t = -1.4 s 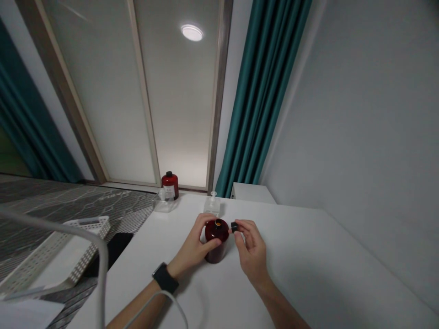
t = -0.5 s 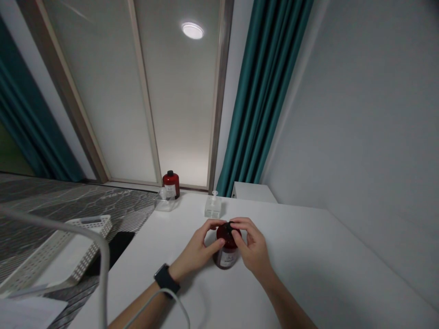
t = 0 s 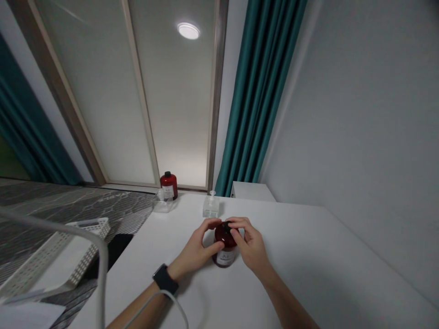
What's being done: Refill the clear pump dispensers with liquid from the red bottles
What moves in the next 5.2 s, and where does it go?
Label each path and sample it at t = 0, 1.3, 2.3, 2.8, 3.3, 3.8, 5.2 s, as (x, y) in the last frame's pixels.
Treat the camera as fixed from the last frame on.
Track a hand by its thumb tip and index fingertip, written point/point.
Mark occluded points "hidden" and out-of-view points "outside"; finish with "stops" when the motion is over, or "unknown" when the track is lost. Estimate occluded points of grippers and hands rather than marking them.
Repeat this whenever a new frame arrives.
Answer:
black bottle cap: (226, 226) (229, 225) (229, 226) (225, 232) (221, 238) (218, 236) (224, 237)
left hand: (222, 243)/(221, 223) (224, 242)/(227, 228) (224, 242)/(225, 227) (216, 233)/(220, 227) (225, 245)/(223, 232) (220, 239)/(221, 231) (220, 241)/(223, 234)
right hand: (232, 230)/(228, 228) (233, 232)/(232, 219) (234, 231)/(232, 218) (224, 249)/(228, 216) (217, 253)/(227, 221) (220, 254)/(227, 214) (226, 256)/(226, 220)

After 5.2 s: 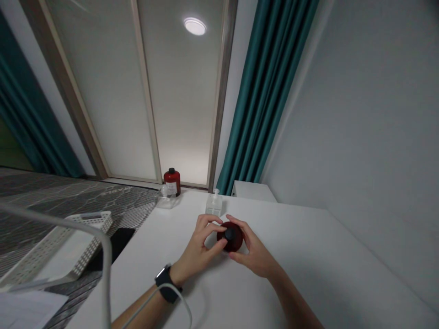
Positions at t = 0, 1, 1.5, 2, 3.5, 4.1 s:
red bottle with white label: (230, 237) (225, 239) (229, 233) (230, 234) (196, 213) (203, 204)
black bottle cap: (228, 235) (220, 236) (227, 227) (233, 217) (196, 198) (204, 190)
clear pump dispenser: (215, 205) (215, 205) (215, 205) (215, 205) (215, 204) (228, 210)
left hand: (224, 238)/(227, 232) (225, 237)/(218, 237) (222, 232)/(225, 225) (220, 230)/(224, 217) (196, 209)/(192, 197) (199, 198)/(200, 189)
right hand: (229, 254)/(229, 219) (222, 255)/(223, 223) (228, 245)/(228, 217) (234, 233)/(234, 213) (214, 208)/(218, 195) (229, 215)/(232, 201)

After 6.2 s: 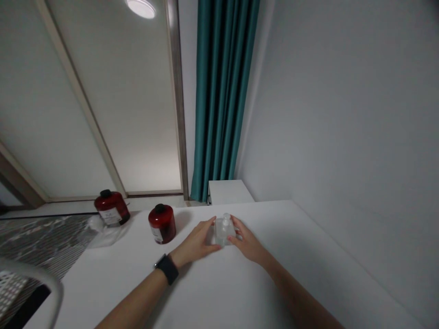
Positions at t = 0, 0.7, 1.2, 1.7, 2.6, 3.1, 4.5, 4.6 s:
clear pump dispenser: (224, 230) (232, 212) (234, 207) stops
left hand: (219, 247)/(217, 216) (228, 225)/(226, 201) (229, 219)/(230, 201) (232, 216)/(230, 203) (233, 216)/(229, 203) (233, 217)/(229, 200) (188, 246)/(191, 239) (177, 250)/(182, 246)
right hand: (228, 237)/(228, 216) (242, 210)/(241, 200) (255, 208)/(256, 201) (253, 208)/(255, 200) (251, 207)/(254, 199) (253, 207)/(253, 201) (206, 217)/(202, 217) (197, 220)/(194, 220)

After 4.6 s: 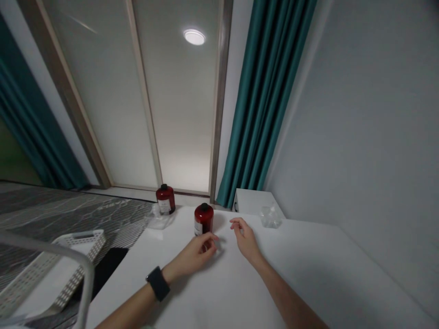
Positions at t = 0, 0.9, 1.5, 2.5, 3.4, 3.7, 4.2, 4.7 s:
red bottle with white label: (165, 200) (165, 200) (165, 200) (165, 200) (166, 201) (166, 201) (171, 213) (206, 243)
black bottle cap: (164, 186) (164, 186) (164, 186) (164, 186) (164, 189) (165, 189) (172, 198) (207, 227)
clear pump dispenser: (158, 218) (158, 218) (158, 218) (158, 218) (149, 219) (149, 219) (140, 222) (183, 236)
left hand: (218, 247)/(220, 245) (193, 244)/(197, 248) (190, 242)/(192, 246) (177, 230)/(178, 226) (153, 220)/(142, 214) (153, 220)/(142, 215) (140, 224)/(136, 219) (183, 238)/(180, 222)
right hand: (235, 224)/(231, 223) (203, 219)/(204, 202) (204, 217)/(205, 202) (205, 224)/(201, 219) (165, 200)/(174, 188) (160, 199)/(170, 186) (168, 209)/(176, 193) (204, 242)/(212, 218)

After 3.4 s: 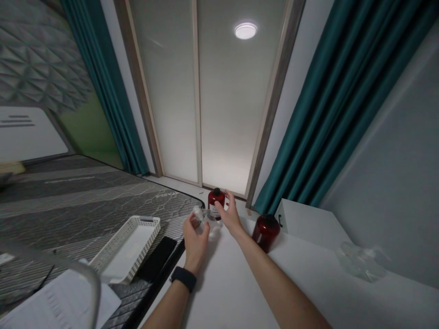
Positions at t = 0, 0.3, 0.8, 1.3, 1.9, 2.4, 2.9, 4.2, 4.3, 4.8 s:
red bottle with white label: (217, 204) (216, 203) (224, 220) (273, 276) (324, 326) outside outside outside stops
black bottle cap: (217, 191) (217, 191) (228, 205) (281, 261) (338, 307) (344, 316) outside outside stops
clear pump dispenser: (201, 220) (201, 221) (195, 223) (245, 260) (286, 304) (283, 303) hidden hidden hidden outside
left hand: (205, 222)/(195, 213) (205, 222)/(195, 214) (196, 226)/(190, 217) (245, 261)/(239, 236) (274, 303)/(277, 276) (270, 299)/(271, 275) (321, 312)/(333, 296) (324, 314)/(321, 299) (327, 321)/(331, 307) (319, 313)/(317, 307)
right hand: (217, 203)/(224, 191) (211, 201)/(220, 188) (222, 216)/(230, 198) (269, 272)/(278, 242) (317, 316)/(324, 278) (327, 324)/(323, 283) (338, 327)/(325, 282) (322, 328)/(332, 282) stops

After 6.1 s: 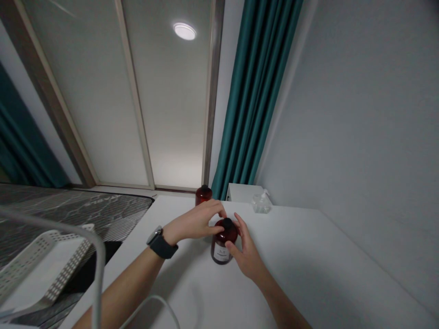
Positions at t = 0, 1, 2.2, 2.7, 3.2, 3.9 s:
red bottle with white label: (224, 242) (223, 242) (223, 242) (224, 242) (229, 237) (235, 231)
black bottle cap: (227, 224) (226, 223) (190, 215) (174, 230) stops
left hand: (224, 228)/(224, 223) (224, 226)/(236, 225) (190, 218)/(186, 213) (172, 234)/(179, 230) (175, 227)/(182, 218) (203, 242)/(203, 222)
right hand: (227, 241)/(235, 214) (226, 241)/(234, 215) (226, 241)/(234, 215) (228, 240)/(236, 217) (232, 234)/(240, 213) (234, 228)/(244, 209)

